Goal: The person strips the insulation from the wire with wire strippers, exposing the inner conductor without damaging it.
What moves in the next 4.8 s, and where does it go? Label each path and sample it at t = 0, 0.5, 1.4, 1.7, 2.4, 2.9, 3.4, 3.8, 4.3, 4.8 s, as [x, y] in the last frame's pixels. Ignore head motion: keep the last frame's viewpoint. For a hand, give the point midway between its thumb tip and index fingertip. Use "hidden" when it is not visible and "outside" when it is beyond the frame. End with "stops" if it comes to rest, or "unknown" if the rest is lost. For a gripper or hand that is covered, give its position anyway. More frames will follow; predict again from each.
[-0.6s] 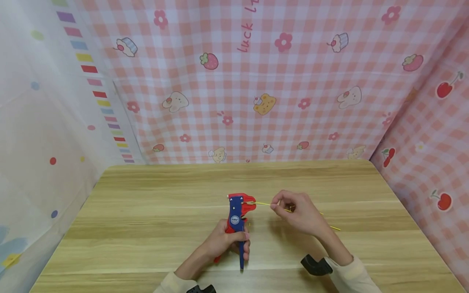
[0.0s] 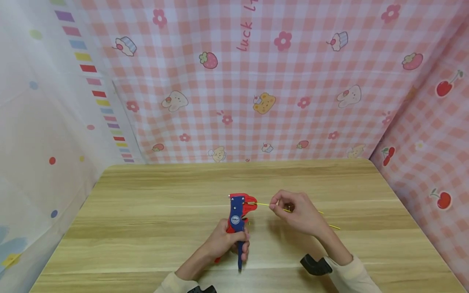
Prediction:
red and blue wire stripper: [235, 222] [234, 222] [237, 223] [237, 223] [232, 219] [232, 218] [229, 215] [226, 213] [224, 214] [211, 216]
thin yellow wire: [272, 205] [272, 206] [273, 205] [273, 206] [273, 205] [276, 202] [284, 196] [292, 193] [301, 190] [310, 189]
left hand: [248, 231] [245, 232] [249, 232] [249, 232] [242, 232] [247, 225] [243, 221] [241, 219] [238, 218] [226, 220]
right hand: [268, 205] [268, 205] [270, 204] [270, 205] [269, 206] [271, 202] [279, 195] [286, 192] [294, 189] [302, 188]

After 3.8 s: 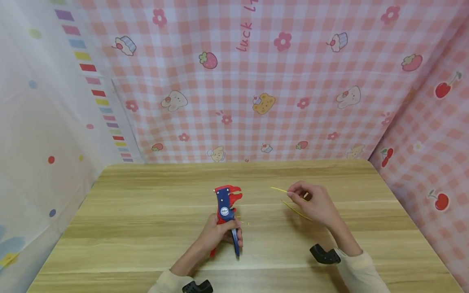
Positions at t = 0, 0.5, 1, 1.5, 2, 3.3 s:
red and blue wire stripper: [225, 213] [223, 214] [210, 216] [204, 214] [202, 216] [192, 215]
thin yellow wire: [291, 193] [300, 190] [309, 190] [314, 191] [315, 194] [314, 195]
left hand: [240, 219] [237, 218] [225, 220] [216, 217] [213, 215] [196, 213]
right hand: [285, 192] [294, 189] [302, 188] [308, 189] stops

